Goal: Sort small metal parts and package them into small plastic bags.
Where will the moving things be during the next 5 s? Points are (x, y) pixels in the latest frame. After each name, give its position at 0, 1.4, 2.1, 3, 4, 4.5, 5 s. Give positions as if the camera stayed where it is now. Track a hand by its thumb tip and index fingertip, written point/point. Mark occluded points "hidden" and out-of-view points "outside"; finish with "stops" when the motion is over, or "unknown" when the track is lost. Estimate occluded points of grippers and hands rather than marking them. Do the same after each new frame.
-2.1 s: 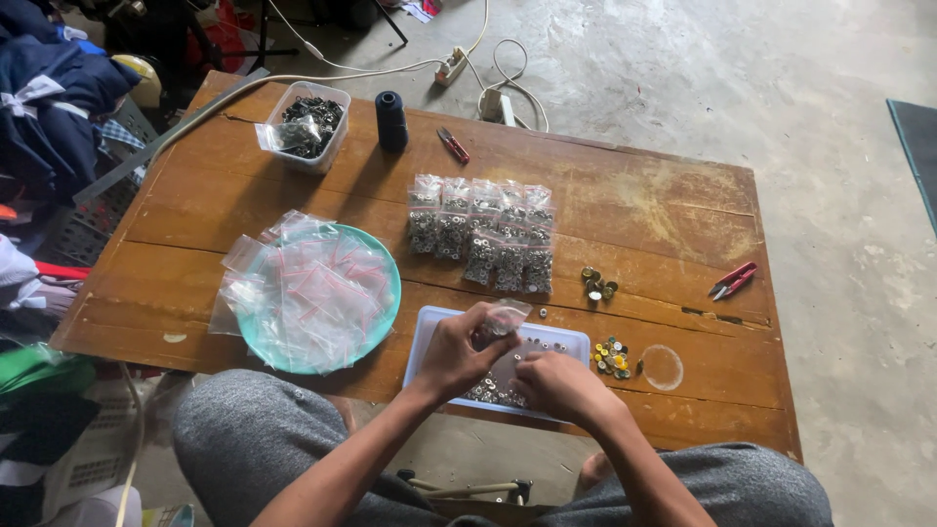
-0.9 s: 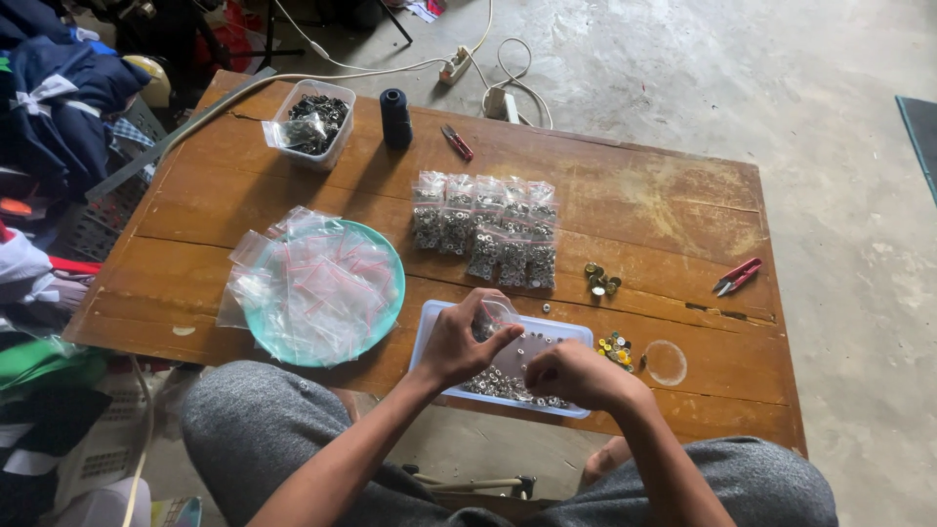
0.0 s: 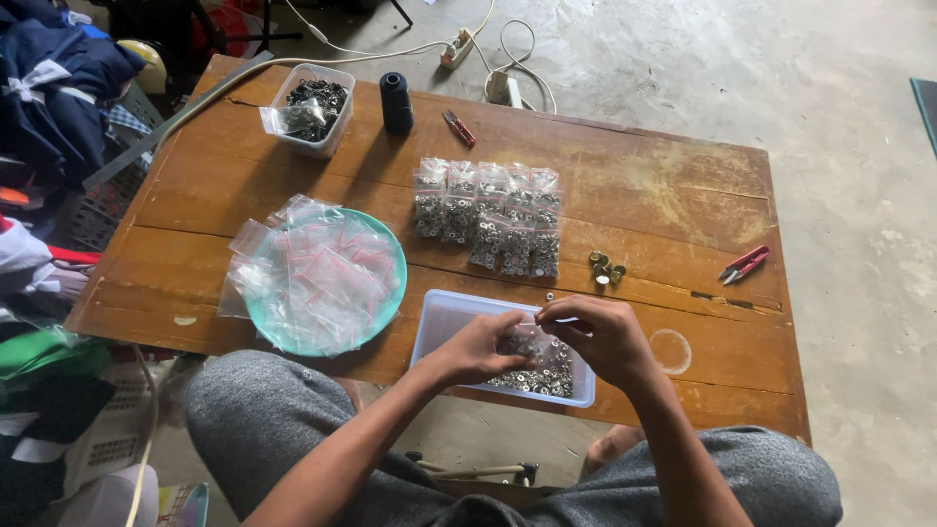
small clear zip bag of metal parts: (521, 341) (524, 336) (524, 334) (517, 332) (502, 308) (504, 314) (502, 324)
left hand: (545, 367)/(545, 338) (546, 356)/(543, 334) (533, 360)/(531, 341) (531, 347)/(519, 343) (524, 329)/(517, 317) (524, 327)/(517, 330) (530, 338)/(520, 330)
right hand: (546, 328)/(540, 321) (551, 311)/(540, 301) (548, 331)/(539, 321) (541, 332)/(530, 325) (470, 391)/(478, 370) (536, 375)/(538, 370) (549, 371)/(539, 364)

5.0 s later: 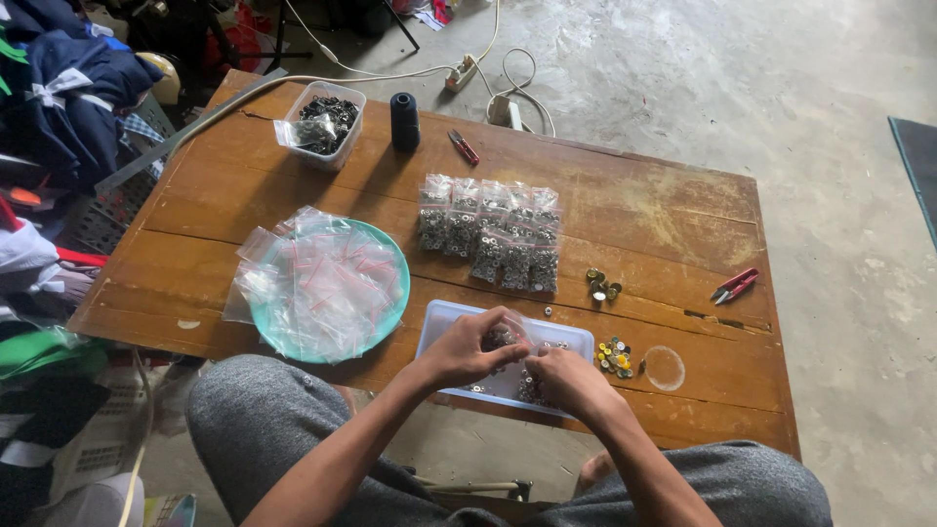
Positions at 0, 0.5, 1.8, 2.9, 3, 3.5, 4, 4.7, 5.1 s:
small clear zip bag of metal parts: (504, 334) (509, 345) (520, 353) (520, 360) (520, 359) (521, 363) (510, 347) (506, 341) (506, 349)
left hand: (531, 348)/(521, 340) (524, 361)/(508, 342) (536, 374)/(524, 354) (532, 384)/(528, 368) (534, 384)/(529, 369) (541, 384)/(526, 371) (534, 374)/(527, 344) (526, 361)/(520, 338) (528, 364)/(512, 348)
right hand: (545, 385)/(536, 378) (550, 355)/(537, 350) (544, 345)/(532, 329) (544, 354)/(527, 343) (543, 355)/(526, 344) (549, 345)/(529, 343) (535, 373)/(544, 366) (537, 390)/(531, 385) (551, 357)/(536, 344)

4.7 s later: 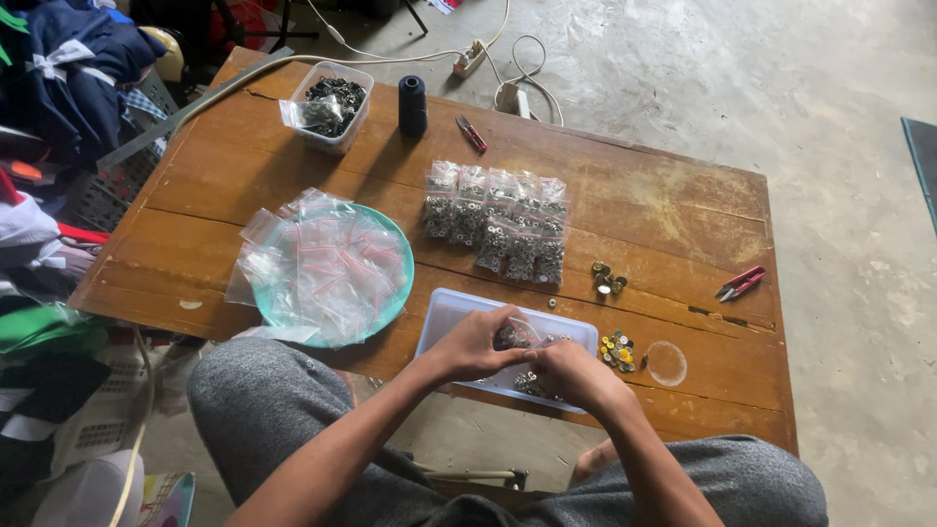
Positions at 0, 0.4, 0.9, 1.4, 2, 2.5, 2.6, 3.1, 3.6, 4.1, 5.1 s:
small clear zip bag of metal parts: (514, 334) (514, 341) (523, 350) (524, 352) (516, 324) (516, 328) (517, 328) (526, 338) (524, 339) (524, 348) (526, 348)
left hand: (534, 354)/(527, 331) (536, 357)/(519, 340) (534, 364)/(522, 351) (543, 369)/(529, 355) (538, 337)/(529, 321) (537, 336)/(527, 327) (537, 339)/(529, 327) (541, 346)/(531, 336) (540, 349)/(531, 338) (540, 360)/(523, 350) (535, 373)/(532, 352)
right hand: (542, 383)/(536, 378) (559, 351)/(544, 337) (553, 350)/(535, 334) (552, 346)/(536, 331) (555, 368)/(545, 367) (529, 368)/(529, 364) (534, 374)/(533, 376) (527, 373)/(548, 363) (549, 381)/(546, 381) (549, 341)/(535, 330) (561, 324)/(547, 312)

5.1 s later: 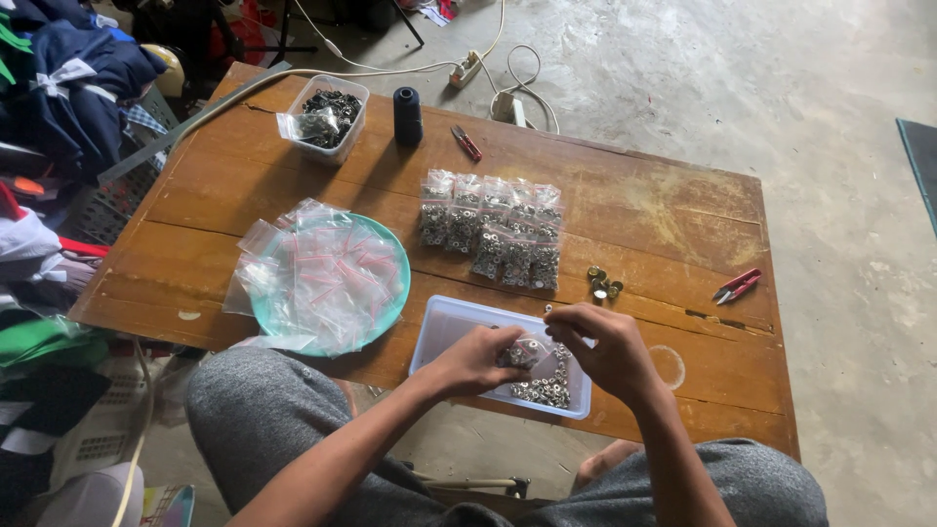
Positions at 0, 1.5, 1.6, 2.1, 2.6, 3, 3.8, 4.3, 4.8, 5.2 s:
small clear zip bag of metal parts: (523, 354) (496, 314) (498, 315) (500, 318) (499, 315) (513, 345) (519, 356) stops
left hand: (532, 379)/(529, 358) (516, 326)/(507, 316) (512, 333)/(506, 321) (513, 333)/(505, 321) (516, 334)/(507, 315) (527, 360)/(511, 347) (532, 375)/(518, 360) (537, 376)/(518, 364) (541, 375)/(520, 367) (541, 385)/(525, 368)
right hand: (557, 330)/(543, 318) (536, 367)/(535, 361) (542, 371)/(547, 371) (539, 394)/(535, 377) (544, 379)/(538, 379) (557, 351)/(543, 339) (545, 354)/(533, 344) (549, 356)/(534, 343) (547, 351)/(534, 339) (549, 347)/(537, 335)

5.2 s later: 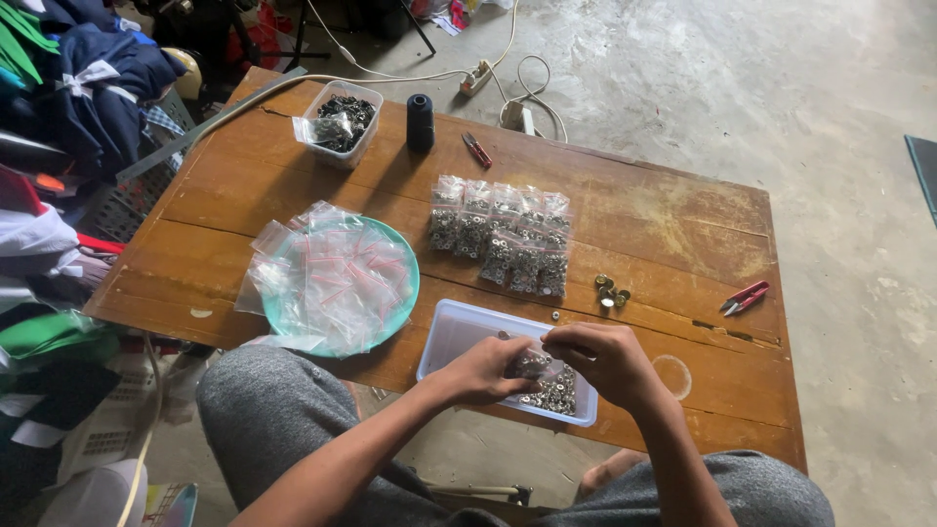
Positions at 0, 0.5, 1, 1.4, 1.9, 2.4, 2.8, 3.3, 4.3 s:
small clear zip bag of metal parts: (530, 363) (534, 362) (508, 322) (508, 330) (509, 332) (507, 332) (508, 335) (518, 357) (529, 365)
left hand: (547, 391)/(531, 373) (546, 384)/(533, 374) (529, 338)/(511, 334) (533, 345)/(510, 342) (534, 343)/(510, 345) (533, 344)/(508, 346) (533, 347)/(509, 347) (535, 370)/(516, 357) (547, 392)/(541, 368)
right hand: (556, 353)/(544, 341) (574, 335)/(556, 327) (499, 389)/(516, 404) (529, 371)/(541, 377) (514, 417)/(539, 413) (531, 420)/(545, 413) (554, 385)/(545, 385) (558, 346)/(550, 332) (544, 358)/(542, 349)

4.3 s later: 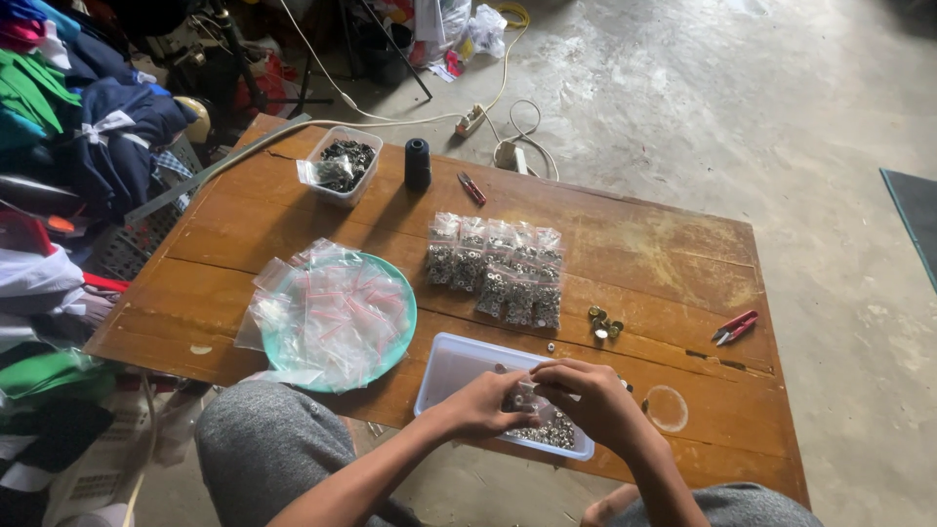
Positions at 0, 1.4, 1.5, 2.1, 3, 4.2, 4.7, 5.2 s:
small clear zip bag of metal parts: (524, 398) (521, 381) (522, 380) (520, 385) (520, 379) (529, 394) stops
left hand: (542, 425)/(536, 401) (537, 401)/(524, 382) (538, 400)/(525, 382) (537, 402)/(518, 385) (533, 399)/(521, 377) (539, 413)/(523, 391) (540, 410)/(525, 391) (536, 412)/(531, 381)
right hand: (538, 390)/(535, 381) (516, 418)/(533, 416) (517, 418)/(529, 409) (509, 461)/(521, 439) (539, 431)/(548, 427) (542, 391)/(537, 384) (541, 390)/(538, 383) (522, 400)/(522, 390)

